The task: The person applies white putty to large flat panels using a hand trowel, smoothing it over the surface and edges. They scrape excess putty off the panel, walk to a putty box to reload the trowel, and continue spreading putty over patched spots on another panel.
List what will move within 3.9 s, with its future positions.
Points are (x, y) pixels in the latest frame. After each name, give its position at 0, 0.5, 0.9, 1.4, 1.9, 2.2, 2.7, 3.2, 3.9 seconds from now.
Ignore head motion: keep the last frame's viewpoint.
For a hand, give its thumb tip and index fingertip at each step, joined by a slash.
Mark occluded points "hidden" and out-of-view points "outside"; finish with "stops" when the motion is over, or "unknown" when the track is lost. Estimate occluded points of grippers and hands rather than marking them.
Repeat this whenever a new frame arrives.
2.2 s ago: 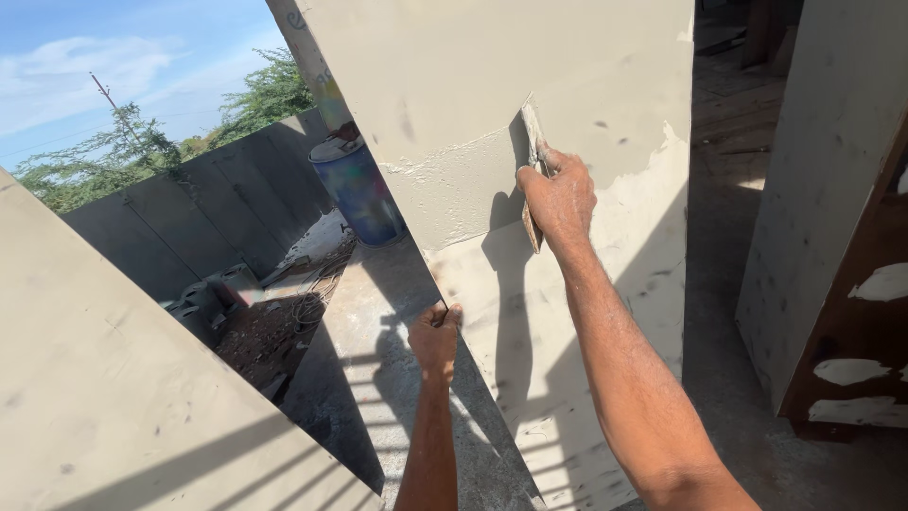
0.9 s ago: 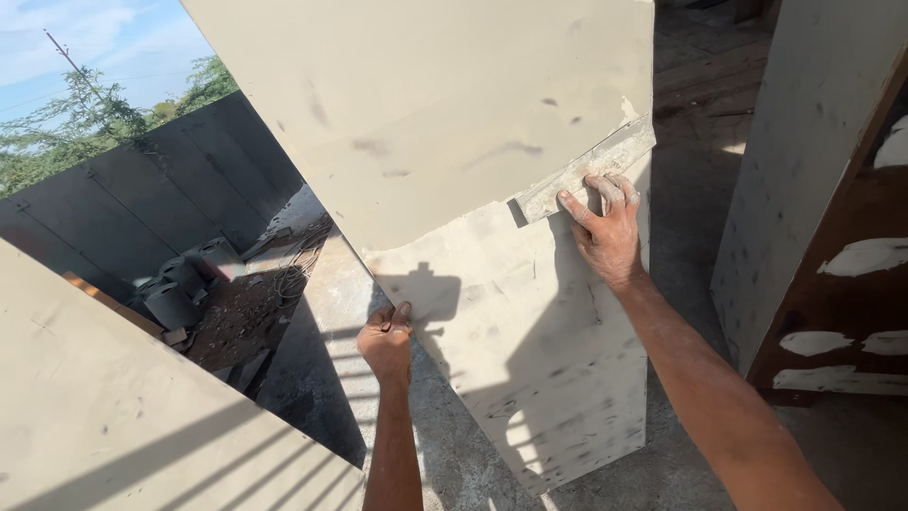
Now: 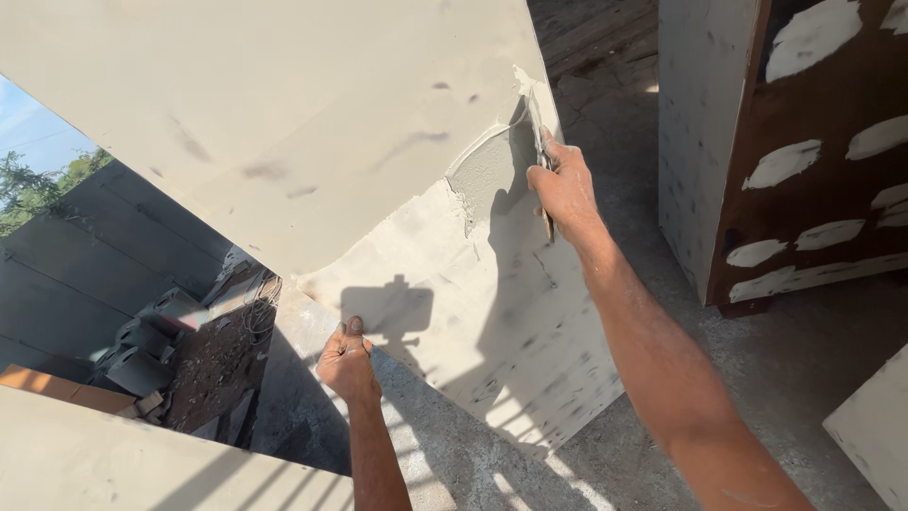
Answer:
putty trowel with wide blade: (541, 156) (536, 125) (449, 208) (345, 291) (344, 381) (387, 382) (398, 382) (354, 385) (475, 298)
left hand: (356, 317)/(356, 316) (354, 315)/(361, 314) (290, 340)/(325, 327) (269, 364)/(357, 331) (333, 447)/(387, 415) (412, 424)/(426, 404) (423, 411)/(435, 392) (381, 440)/(385, 420) (475, 340)/(500, 335)
right hand: (532, 182)/(543, 141) (522, 146)/(543, 122) (429, 236)/(456, 204) (304, 315)/(357, 270) (352, 410)/(336, 368) (392, 400)/(367, 375) (424, 398)/(406, 365) (494, 270)/(519, 210) (497, 333)/(484, 294)

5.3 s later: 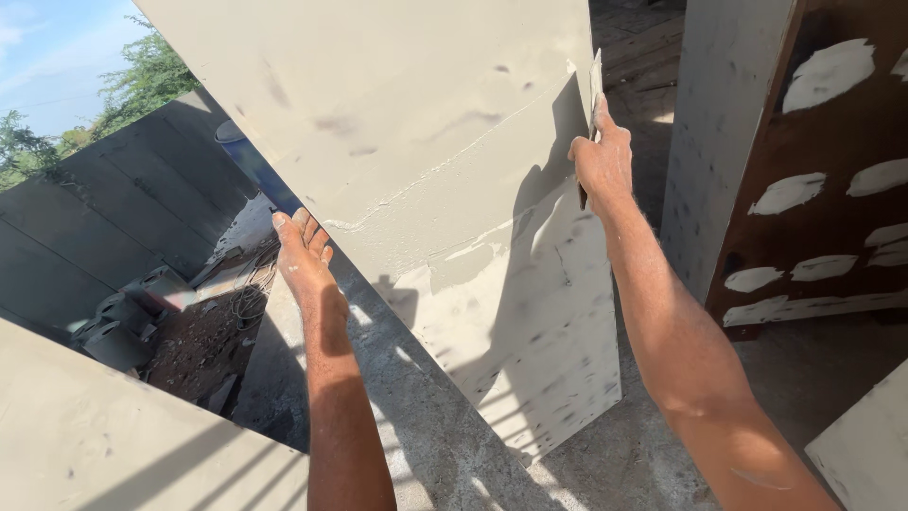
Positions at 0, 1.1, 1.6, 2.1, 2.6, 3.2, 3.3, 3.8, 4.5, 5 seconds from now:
putty trowel with wide blade: (594, 114) (461, 186) (361, 267) (495, 302) (551, 212) (577, 207) (554, 212) (580, 197) (466, 275) (398, 311)
left hand: (276, 219)/(301, 217) (235, 189)/(301, 194) (242, 172)/(316, 182) (297, 261)/(344, 239) (346, 311)/(365, 295) (324, 313)/(357, 307) (314, 308)/(353, 303) (289, 251)/(320, 255) (290, 248)/(325, 248) (297, 242)/(327, 244)
right hand: (581, 159)/(600, 101) (452, 224)/(462, 182) (355, 303)/(367, 255) (511, 347)/(485, 302) (552, 237)/(528, 209) (563, 237)/(584, 200) (550, 245)/(561, 204) (565, 213)/(583, 196) (437, 300)/(465, 262) (351, 326)/(396, 287)

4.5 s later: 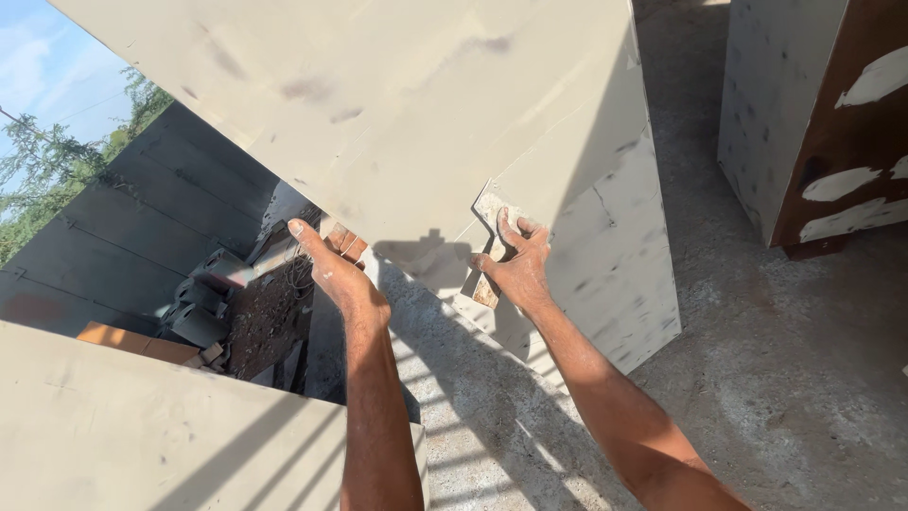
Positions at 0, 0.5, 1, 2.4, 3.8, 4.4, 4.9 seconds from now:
putty trowel with wide blade: (497, 230) (428, 279) (547, 299) (531, 194) (613, 205) (649, 231) (651, 188)
left hand: (300, 232)/(341, 223) (302, 226)/(341, 219) (307, 238)/(315, 221) (320, 238)/(373, 228) (399, 314)/(422, 290) (381, 315)/(421, 305) (381, 307)/(415, 291)
right hand: (468, 261)/(493, 215) (383, 300)/(422, 254) (553, 301)/(530, 276) (530, 230)/(531, 197) (618, 231)/(592, 207) (637, 253)/(641, 208) (634, 208)/(644, 170)

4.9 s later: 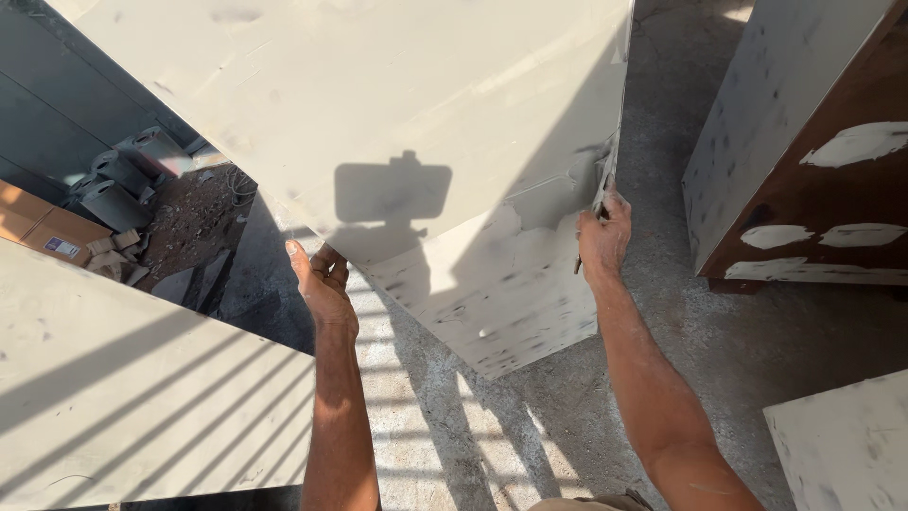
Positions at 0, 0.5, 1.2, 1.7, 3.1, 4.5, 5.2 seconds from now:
putty trowel with wide blade: (604, 199) (549, 213) (395, 274) (451, 302) (417, 264) (568, 216) (586, 240)
left hand: (288, 252)/(336, 242) (299, 243)/(345, 241) (317, 234)/(354, 238) (297, 243)/(350, 233) (295, 220)/(362, 232) (424, 321)/(412, 304) (434, 303)/(413, 293)
right hand: (581, 215)/(603, 179) (529, 229)/(546, 190) (355, 281)/(398, 248) (432, 308)/(470, 274) (409, 287)/(423, 249) (559, 249)/(548, 229) (581, 263)/(594, 233)

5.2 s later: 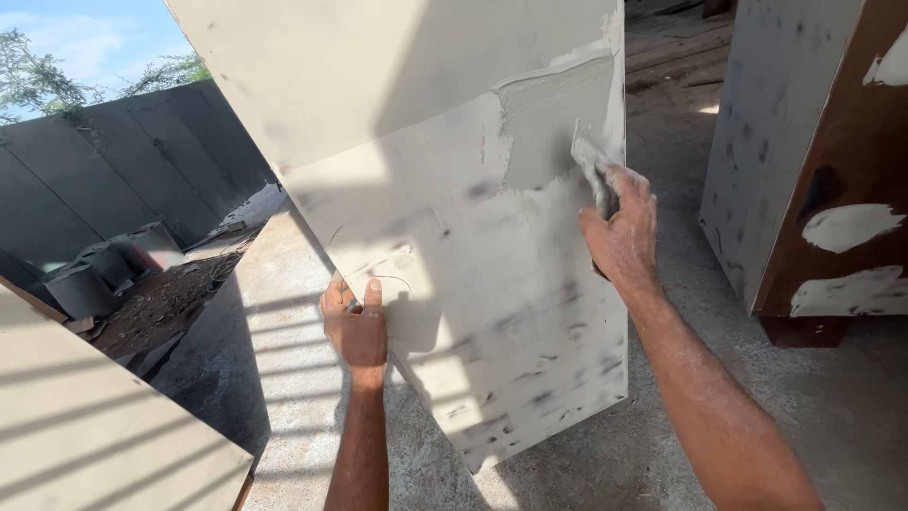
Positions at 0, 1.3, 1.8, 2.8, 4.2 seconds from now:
putty trowel with wide blade: (593, 173) (475, 143) (354, 197) (515, 240) (560, 112)
left hand: (377, 277)/(348, 265) (388, 288)/(387, 286) (385, 292)/(389, 292) (390, 283)/(374, 281) (382, 291)/(372, 288)
right hand: (589, 212)/(603, 161) (458, 177)/(486, 131) (318, 225)/(352, 175) (519, 286)/(512, 240) (595, 159)/(564, 158)

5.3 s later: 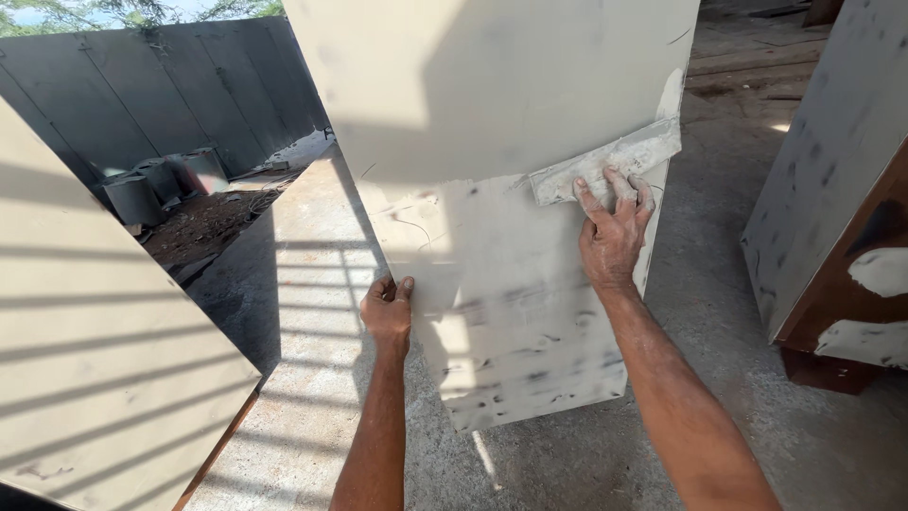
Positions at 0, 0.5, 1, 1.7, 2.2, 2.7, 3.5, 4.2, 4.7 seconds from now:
putty trowel with wide blade: (606, 166) (647, 199) (650, 169) (454, 214) (373, 239) (390, 337) (427, 348) (420, 338) (455, 326)
left hand: (412, 268)/(402, 260) (416, 264)/(398, 260) (419, 265)/(404, 272) (418, 308)/(406, 256) (395, 307)/(417, 303) (394, 361)/(409, 348) (420, 369)/(436, 358) (416, 361)/(430, 353) (447, 363)/(454, 361)
right hand: (597, 208)/(570, 175) (616, 232)/(651, 190) (628, 184)/(661, 157) (417, 235)/(465, 196) (326, 270)/(368, 222) (395, 372)/(385, 330) (462, 378)/(461, 326) (609, 285)/(639, 230) (631, 253)/(655, 208)

